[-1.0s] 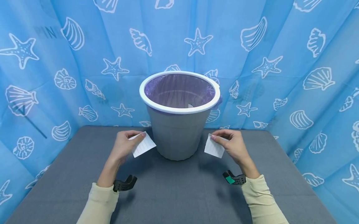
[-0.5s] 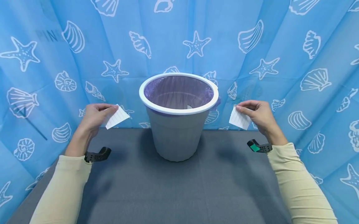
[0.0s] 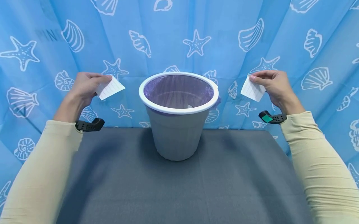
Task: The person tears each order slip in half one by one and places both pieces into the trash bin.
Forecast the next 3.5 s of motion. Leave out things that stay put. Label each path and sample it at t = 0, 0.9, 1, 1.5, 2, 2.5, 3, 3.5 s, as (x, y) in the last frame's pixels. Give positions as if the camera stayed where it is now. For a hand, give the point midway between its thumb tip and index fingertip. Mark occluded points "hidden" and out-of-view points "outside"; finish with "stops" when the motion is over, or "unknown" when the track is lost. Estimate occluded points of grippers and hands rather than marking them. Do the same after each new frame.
white paper slip half: (111, 88) (155, 59) (158, 60) (167, 69) (167, 95) hidden hidden hidden
white paper slip half: (253, 88) (206, 60) (202, 61) (194, 67) (190, 72) hidden hidden hidden
left hand: (115, 76) (160, 46) (163, 47) (172, 56) (172, 61) (168, 61) (147, 61) (132, 78)
right hand: (252, 78) (205, 47) (201, 48) (194, 56) (191, 59) (194, 59) (213, 62) (227, 76)

